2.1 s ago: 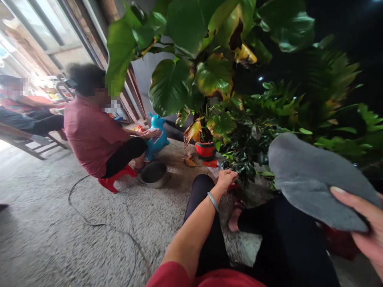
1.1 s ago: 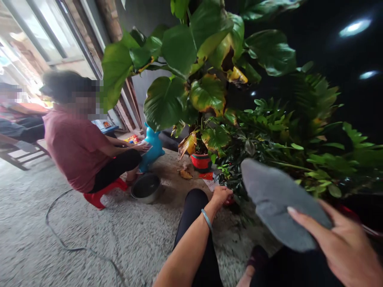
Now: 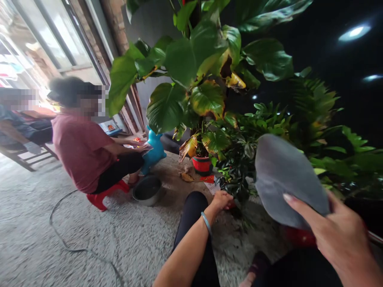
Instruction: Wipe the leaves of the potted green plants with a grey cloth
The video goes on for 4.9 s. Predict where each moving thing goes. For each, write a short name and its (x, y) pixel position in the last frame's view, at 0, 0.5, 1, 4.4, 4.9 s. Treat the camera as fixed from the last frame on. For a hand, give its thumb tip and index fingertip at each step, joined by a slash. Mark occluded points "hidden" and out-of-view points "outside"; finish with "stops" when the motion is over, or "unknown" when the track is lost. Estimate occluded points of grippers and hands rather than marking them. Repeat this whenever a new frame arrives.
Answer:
grey cloth with yellow-green underside: (288, 183) (287, 176) (284, 182) (254, 190) (255, 185)
left hand: (234, 197)/(232, 200) (233, 197)/(231, 199) (234, 198)/(231, 200) (227, 171)/(236, 178) (223, 173)/(233, 179)
right hand: (283, 194)/(292, 194) (285, 188)/(291, 191) (285, 192)/(291, 195) (257, 183)/(258, 182) (258, 179)/(262, 178)

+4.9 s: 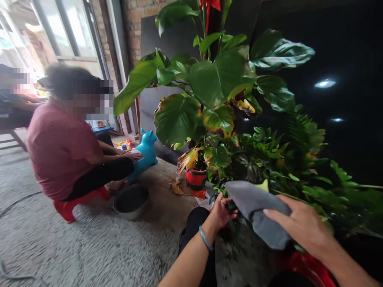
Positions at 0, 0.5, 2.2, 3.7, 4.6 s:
grey cloth with yellow-green underside: (261, 211) (242, 236) (236, 214) (242, 188) (245, 216)
left hand: (222, 191)/(232, 199) (222, 192)/(229, 201) (234, 211)/(231, 205) (233, 196)/(234, 186) (234, 217)/(233, 206)
right hand: (265, 205)/(267, 204) (246, 237)/(245, 232) (258, 219)/(251, 218) (273, 216)/(266, 220) (275, 217)/(269, 220)

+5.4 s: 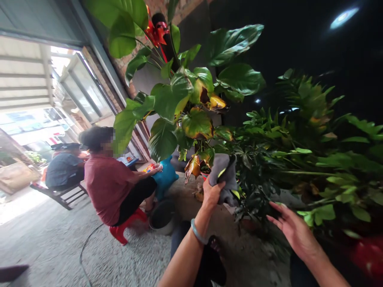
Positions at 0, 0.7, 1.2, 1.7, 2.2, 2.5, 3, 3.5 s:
grey cloth with yellow-green underside: (223, 177) (236, 196) (242, 175) (233, 188) (263, 206) (238, 160) (245, 151) (236, 163)
left hand: (226, 187)/(223, 178) (236, 201)/(233, 192) (242, 186)/(238, 177) (228, 192)/(229, 181) (246, 208)/(243, 199) (236, 178)/(235, 170) (241, 170)/(240, 164) (230, 182)/(231, 175)
right hand: (280, 205)/(279, 206) (284, 205)/(283, 207) (285, 203)/(282, 206) (291, 220)/(289, 215) unknown

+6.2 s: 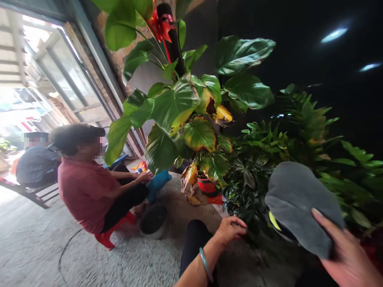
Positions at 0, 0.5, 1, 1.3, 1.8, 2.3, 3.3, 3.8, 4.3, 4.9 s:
grey cloth with yellow-green underside: (301, 207) (313, 211) (285, 240) (266, 259) (264, 262) (259, 269) (250, 240) (271, 224) (259, 224) (271, 225)
left hand: (246, 234)/(246, 230) (236, 233)/(239, 224) (233, 222)/(237, 220) (227, 216)/(234, 219) (228, 215)/(236, 220) (228, 216)/(235, 221) (225, 217)/(232, 223) (225, 215)/(233, 222) (224, 215)/(232, 221) (229, 217)/(236, 223)
right hand: (305, 233)/(306, 216) (311, 227)/(312, 218) unknown

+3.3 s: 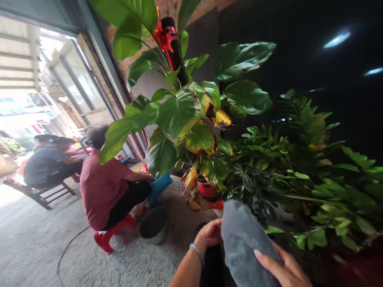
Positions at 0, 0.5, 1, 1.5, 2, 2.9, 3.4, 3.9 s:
grey cloth with yellow-green underside: (248, 246) (270, 230) (258, 230) (269, 231) (255, 216) hidden hidden (258, 203)
left hand: (224, 222)/(231, 228) (224, 220)/(232, 227) (223, 220)/(231, 227) (228, 222)/(235, 228) (229, 223)/(234, 228) (227, 212)/(230, 218) (232, 196)/(228, 198) (239, 209)/(235, 218)
right hand: (260, 243)/(257, 240) (279, 241)/(278, 230) (264, 233)/(262, 226) (279, 233)/(277, 231) (262, 223)/(258, 219) unknown

